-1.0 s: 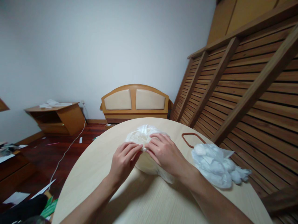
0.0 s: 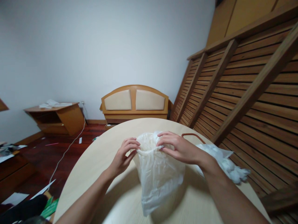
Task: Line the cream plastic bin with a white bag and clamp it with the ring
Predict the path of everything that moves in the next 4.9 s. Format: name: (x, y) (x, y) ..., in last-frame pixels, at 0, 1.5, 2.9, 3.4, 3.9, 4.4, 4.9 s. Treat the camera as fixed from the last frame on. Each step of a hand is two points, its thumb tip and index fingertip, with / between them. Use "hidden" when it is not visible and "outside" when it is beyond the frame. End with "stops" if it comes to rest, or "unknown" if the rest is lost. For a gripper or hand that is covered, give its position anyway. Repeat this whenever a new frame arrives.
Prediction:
white plastic liner bag: (157, 168) (140, 143) (151, 153) (151, 160) (150, 163) (141, 150) (140, 150)
cream plastic bin: (150, 159) (140, 145) (146, 152) (147, 155) (146, 159) (142, 150) (142, 150)
left hand: (136, 151)/(140, 150) (126, 137)/(128, 136) (135, 148)/(138, 147) (132, 148)/(137, 140) (140, 150)/(143, 148) (126, 138)/(127, 137) (126, 138)/(127, 137)
right hand: (160, 149)/(156, 149) (153, 138)/(154, 142) (163, 133)/(158, 132) (157, 146)/(156, 146) (148, 152)/(146, 148) (160, 137)/(162, 137) (154, 150)/(156, 140)

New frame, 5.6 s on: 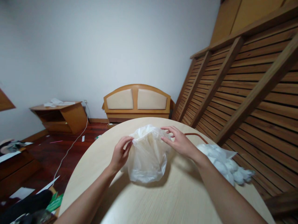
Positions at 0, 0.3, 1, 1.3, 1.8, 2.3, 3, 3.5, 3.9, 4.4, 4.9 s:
white plastic liner bag: (147, 154) (148, 157) (150, 160) (153, 157) (148, 148) (148, 149) (151, 156) (161, 165) (163, 169) (158, 170) (159, 164)
cream plastic bin: (147, 152) (148, 155) (147, 156) (146, 156) (141, 148) (142, 149) (148, 153) (156, 161) (159, 166) (158, 164) (158, 157)
left hand: (132, 142)/(134, 141) (135, 147)/(140, 146) (145, 151)/(149, 148) (142, 147)/(143, 147) (133, 140)/(135, 141) (133, 140)/(134, 140) (134, 143)/(136, 143) (150, 160)/(153, 160) (153, 166)/(157, 157) (155, 139)/(156, 136) (149, 137)/(153, 132)
right hand: (162, 137)/(160, 130) (160, 141)/(153, 137) (151, 148)/(149, 147) (174, 131)/(174, 132) (170, 150)/(171, 143) (170, 150)/(171, 145) (168, 157)/(169, 152) (178, 147)/(172, 142) (179, 143)/(174, 144) (165, 141)/(165, 140) (167, 132)/(163, 130)

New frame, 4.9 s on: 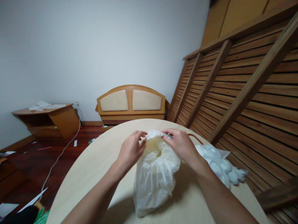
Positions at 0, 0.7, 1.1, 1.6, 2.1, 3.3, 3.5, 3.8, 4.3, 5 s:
white plastic liner bag: (155, 171) (153, 172) (147, 172) (142, 153) (147, 150) (152, 169) (155, 169) (162, 179) (160, 172) (161, 172)
cream plastic bin: (155, 163) (151, 160) (146, 156) (142, 150) (146, 150) (152, 156) (154, 159) (160, 168) (158, 161) (157, 162)
left hand: (145, 142)/(148, 136) (141, 139)/(143, 139) (136, 135)/(137, 137) (131, 132)/(131, 133) (135, 135)/(136, 136) (140, 141)/(141, 142) (142, 142)/(143, 143) (148, 149)/(151, 148) (143, 144)/(144, 145) (150, 143)/(148, 131)
right hand: (163, 135)/(159, 134) (158, 146)/(156, 134) (141, 167)/(138, 153) (142, 168)/(141, 149) (140, 168)/(146, 147) (144, 161)/(148, 156) (155, 143)/(154, 129) (164, 141)/(160, 132) (166, 143)/(164, 132) (169, 141)/(163, 139)

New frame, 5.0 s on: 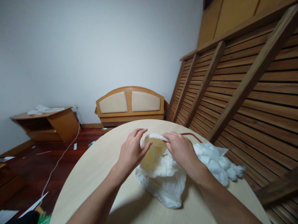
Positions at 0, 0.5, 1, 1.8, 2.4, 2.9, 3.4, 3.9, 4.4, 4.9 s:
white plastic liner bag: (161, 171) (154, 167) (161, 168) (158, 164) (158, 153) (153, 164) (153, 165) (153, 167) (153, 166) (153, 162)
cream plastic bin: (157, 162) (153, 160) (159, 163) (157, 162) (156, 153) (155, 155) (154, 158) (154, 159) (153, 159) (154, 156)
left hand: (149, 143)/(147, 132) (139, 140)/(141, 138) (152, 147)/(149, 137) (144, 144)/(146, 141) (146, 147)/(148, 142) (147, 147)/(149, 143) (148, 148)/(150, 145) (147, 147)/(149, 144) (147, 147)/(148, 144) (144, 145)/(146, 143)
right hand: (168, 141)/(162, 139) (161, 139)/(160, 132) (164, 137)/(161, 136) (161, 138)/(157, 135) (140, 185)/(152, 167) (151, 163)/(154, 167) (154, 157)/(150, 158) (154, 162)/(153, 166) (146, 153)/(142, 156) (149, 158)/(145, 162)

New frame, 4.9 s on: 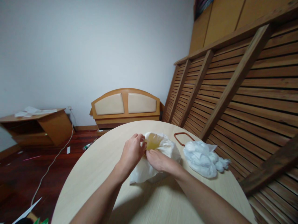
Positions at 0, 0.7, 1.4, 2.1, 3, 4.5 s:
white plastic liner bag: (151, 159) (149, 158) (151, 170) (150, 169) (147, 172) (157, 175)
cream plastic bin: (152, 152) (150, 152) (151, 163) (150, 161) (148, 161) (155, 168)
left hand: (143, 143)/(144, 141) (141, 143)/(142, 142) (148, 144)/(149, 137) (142, 141)/(144, 142) (143, 142)/(145, 144) (147, 142)/(148, 142)
right hand: (147, 156)/(144, 159) (147, 156)/(148, 151) (153, 143)/(148, 142) (156, 145)/(152, 141) (144, 157)/(146, 158) (154, 144)/(154, 138)

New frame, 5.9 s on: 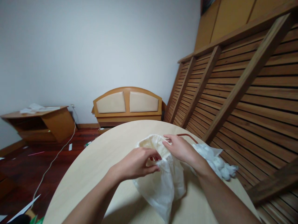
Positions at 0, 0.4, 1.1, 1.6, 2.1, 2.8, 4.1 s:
white plastic liner bag: (161, 174) (150, 162) (148, 159) (146, 160) (144, 159) (146, 154) (144, 153)
cream plastic bin: (156, 163) (148, 155) (146, 157) (145, 156) (144, 157) (145, 152) (145, 152)
left hand: (159, 169)/(160, 162) (154, 156)/(154, 149) (141, 164)/(146, 156) (137, 157)/(138, 148) (141, 162)/(129, 141) (129, 175)/(123, 142) (122, 159)/(120, 159)
right hand: (164, 141)/(162, 138) (156, 147)/(150, 143) (157, 163)/(154, 151) (157, 161)/(156, 145) (155, 164)/(156, 148) (168, 173)/(166, 146) (167, 157)/(166, 157)

